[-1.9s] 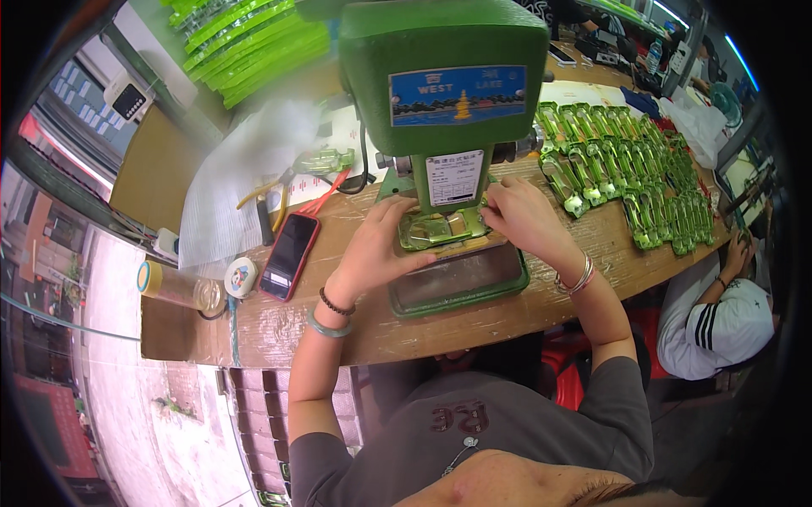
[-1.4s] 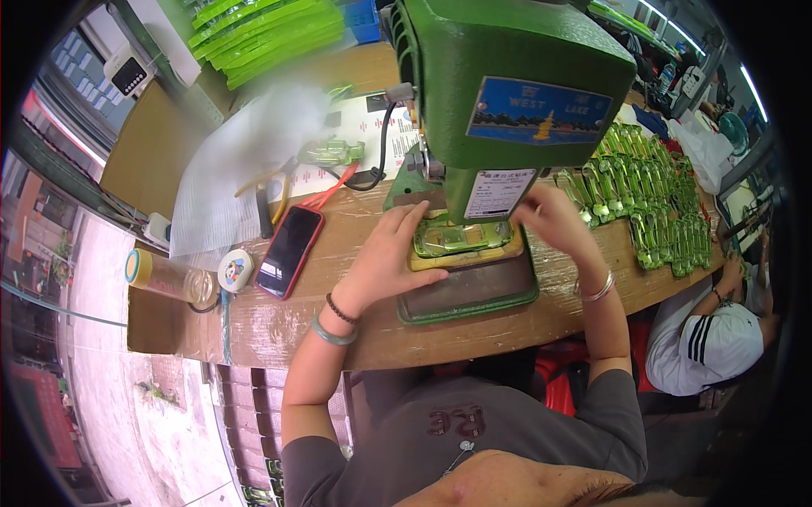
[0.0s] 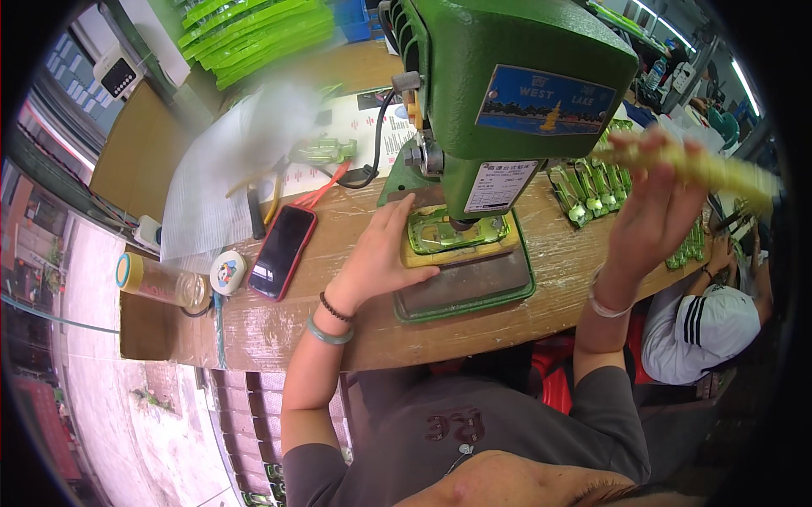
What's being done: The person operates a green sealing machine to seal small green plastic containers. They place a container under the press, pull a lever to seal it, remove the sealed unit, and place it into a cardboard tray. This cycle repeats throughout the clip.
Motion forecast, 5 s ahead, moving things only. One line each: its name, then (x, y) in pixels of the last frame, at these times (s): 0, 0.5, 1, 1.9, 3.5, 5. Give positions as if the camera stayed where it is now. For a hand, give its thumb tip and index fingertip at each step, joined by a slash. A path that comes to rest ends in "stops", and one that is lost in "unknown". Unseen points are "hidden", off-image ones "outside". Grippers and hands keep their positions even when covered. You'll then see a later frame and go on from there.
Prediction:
green toy car shell: (457, 232) (470, 230) (469, 229) (467, 227) hidden (640, 247)
green toy car shell: hidden hidden hidden hidden (284, 464) (400, 233)
yellow-wrapped press lever: (700, 169) (696, 115) (691, 159) hidden hidden hidden
left hand: (434, 269)/(412, 195) (443, 268)/(430, 203) (445, 266)/(429, 201) (438, 267)/(422, 201) (287, 455)/(290, 463) (389, 261)/(364, 219)
right hand: (667, 163)/(680, 130) (661, 115)/(661, 83) (669, 160)/(683, 128) (513, 191)/(519, 186) (585, 221)/(584, 210) (530, 228)/(524, 219)

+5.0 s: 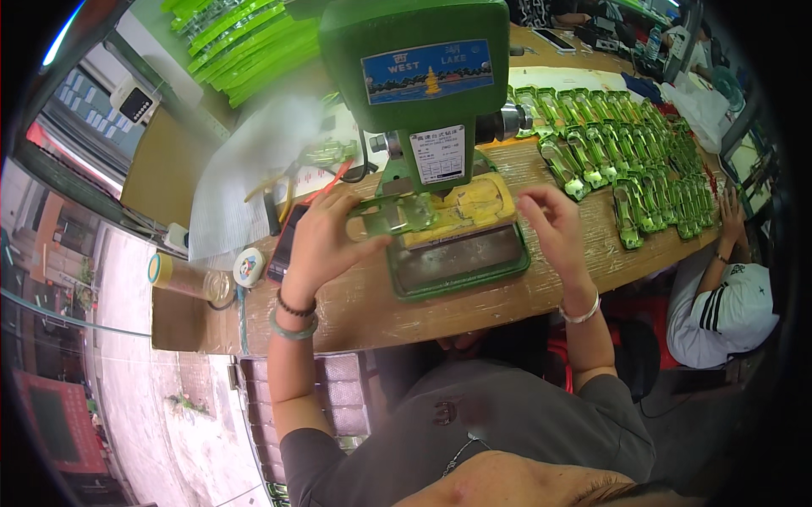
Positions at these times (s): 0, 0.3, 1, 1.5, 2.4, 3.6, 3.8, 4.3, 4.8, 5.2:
green toy car shell: (393, 217) (450, 204) (448, 204) (442, 203) (438, 204) (435, 206) (436, 205) (440, 206) (501, 190) (608, 227)
yellow-wrapped press lever: hidden hidden hidden (632, 46) (643, 58) (641, 195) (650, 139) hidden hidden hidden
yellow holding jig: (463, 210) (463, 210) (466, 218) (466, 219) (462, 219) (453, 222) (453, 221) (454, 219) (443, 216) (449, 211)
left hand: (385, 243)/(361, 206) (445, 227)/(427, 191) (449, 246)/(427, 181) (447, 246)/(425, 185) (443, 246)/(422, 186) (431, 249)/(415, 190) (432, 250)/(415, 190) (433, 248)/(415, 188) (416, 244)/(404, 193) (415, 243)/(405, 191)
right hand: (518, 203)/(513, 195) (488, 192)/(499, 186) (505, 108)/(498, 99) (615, 47)/(617, 14) (618, 69)/(624, 34) (612, 185)/(660, 161) (604, 138)/(643, 96) (516, 137)/(514, 132) (515, 176)/(518, 161) (618, 248)/(625, 241)

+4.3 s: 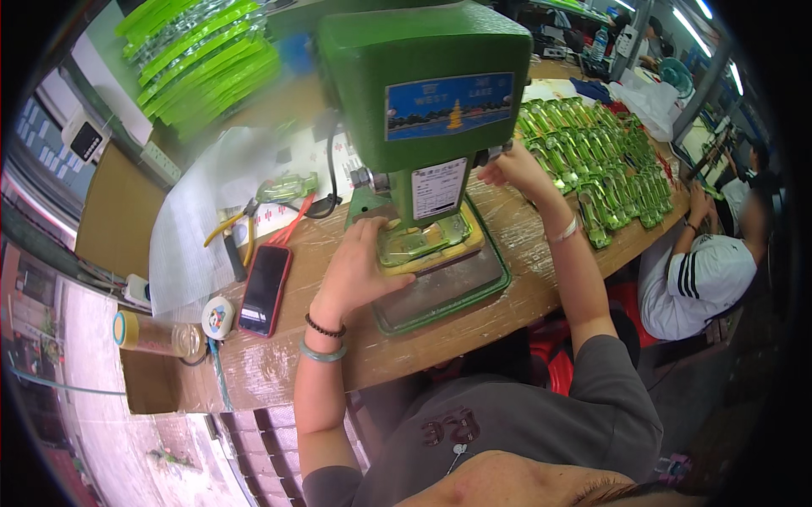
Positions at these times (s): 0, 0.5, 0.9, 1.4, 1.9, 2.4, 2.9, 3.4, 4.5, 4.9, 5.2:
green toy car shell: (422, 238) (465, 215) (569, 231) (579, 215) hidden hidden hidden hidden (612, 209) stops
green toy car shell: hidden hidden hidden hidden hidden outside outside (345, 385) (411, 239) (421, 240) (423, 238)
left hand: (410, 279)/(384, 219) (391, 276)/(374, 225) (390, 275)/(374, 223) (382, 283)/(360, 220) (272, 407)/(263, 405) outside outside (318, 394)/(334, 371) (407, 257)/(386, 219) (411, 279)/(380, 213) (412, 277)/(379, 214)
right hand: (480, 156)/(476, 150) (486, 196)/(487, 181) (586, 248)/(591, 240) (562, 226)/(587, 204) (614, 210)/(629, 189) (593, 183)/(598, 167) (582, 199)/(582, 181) (380, 401)/(348, 387) (447, 221)/(457, 213) (467, 197)/(475, 196) (464, 129)/(457, 131)

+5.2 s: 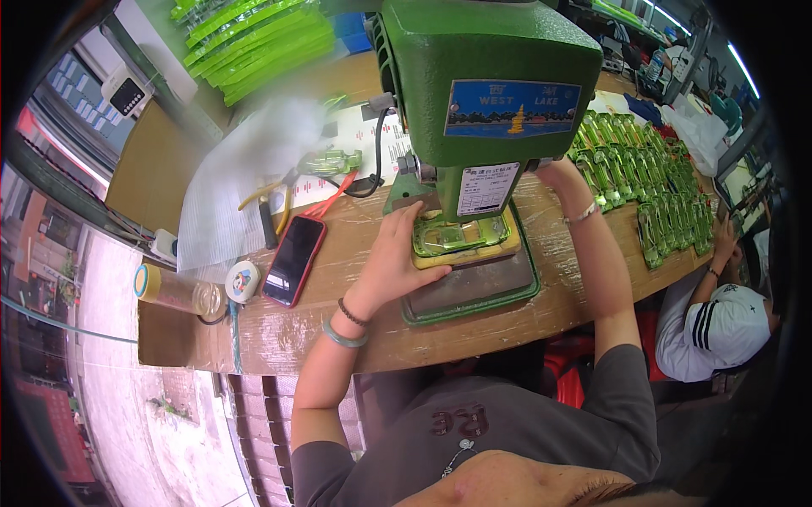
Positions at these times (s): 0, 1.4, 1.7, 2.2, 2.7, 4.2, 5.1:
green toy car shell: (461, 233) (463, 238) (462, 236) (470, 232) hidden (483, 224) hidden
yellow-wrapped press lever: hidden (683, 158) (680, 224) (684, 143) (681, 181) hidden hidden
right hand: (517, 130)/(509, 130) (682, 153)/(690, 118) (662, 218)/(686, 187) (662, 139)/(670, 106) (670, 179)/(685, 144) (520, 195)/(527, 191) (669, 257)/(677, 248)

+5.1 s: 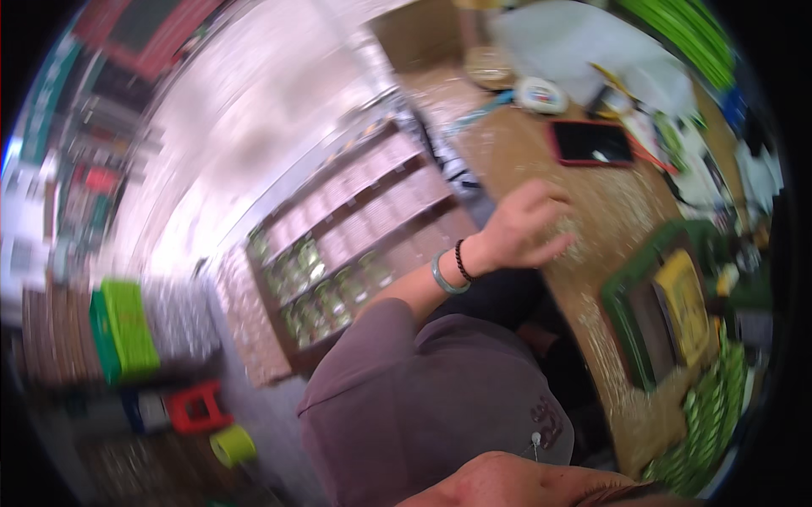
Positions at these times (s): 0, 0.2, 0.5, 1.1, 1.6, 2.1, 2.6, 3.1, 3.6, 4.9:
green toy car shell: (259, 246) (259, 246) (256, 255) (247, 240) (578, 296) (712, 359) (722, 325) (726, 317) (722, 315) (720, 295)
left hand: (562, 229)/(564, 203) (334, 204)/(328, 205) (277, 251)/(269, 258) (260, 237)/(267, 234) (544, 258)/(567, 258) (603, 301)/(644, 260) (657, 286)/(684, 252) (641, 301)/(685, 252) (640, 299)/(684, 248) (639, 288)/(677, 247)
right hand: (649, 487)/(653, 492) (687, 443)/(687, 434) (681, 394)/(685, 390) (658, 355)/(668, 345) (542, 300)/(568, 272) (647, 336)/(659, 314) (690, 317)/(693, 324) (701, 325)/(702, 328) unknown

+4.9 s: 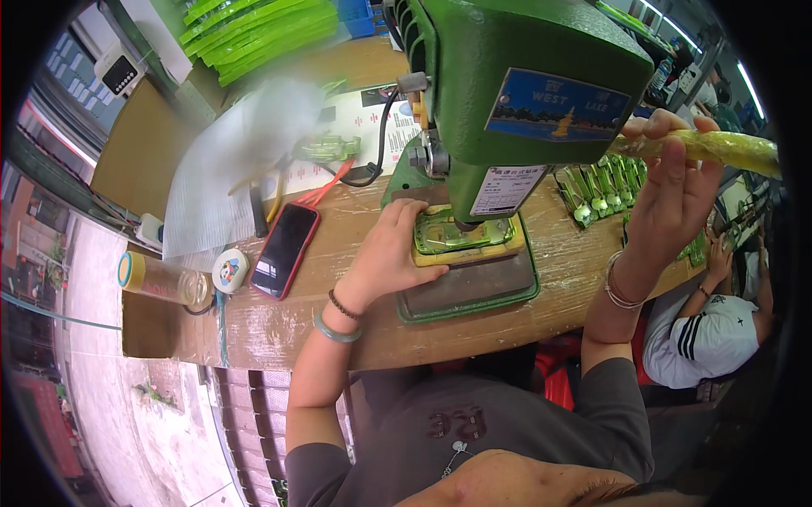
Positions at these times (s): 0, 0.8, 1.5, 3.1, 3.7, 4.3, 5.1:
green toy car shell: (463, 232) (462, 231) (454, 227) hidden hidden hidden (629, 260)
green toy car shell: (293, 489) (293, 489) (293, 489) (293, 489) (278, 476) (425, 341) (441, 232)
yellow-wrapped press lever: (704, 147) (700, 192) hidden hidden hidden hidden hidden
yellow holding jig: (468, 242) (468, 243) (460, 239) (455, 224) stops
left hand: (441, 268)/(426, 204) (439, 266)/(424, 202) (434, 265)/(419, 203) (318, 379)/(310, 382) (270, 471)/(273, 467) (421, 389)/(419, 355) (415, 246)/(403, 199)
right hand: (680, 147)/(689, 111) (678, 187)/(697, 154) (541, 64)/(526, 62) (628, 253)/(629, 246) (531, 299)/(524, 297) (463, 318)/(447, 301) (514, 209)/(517, 202)

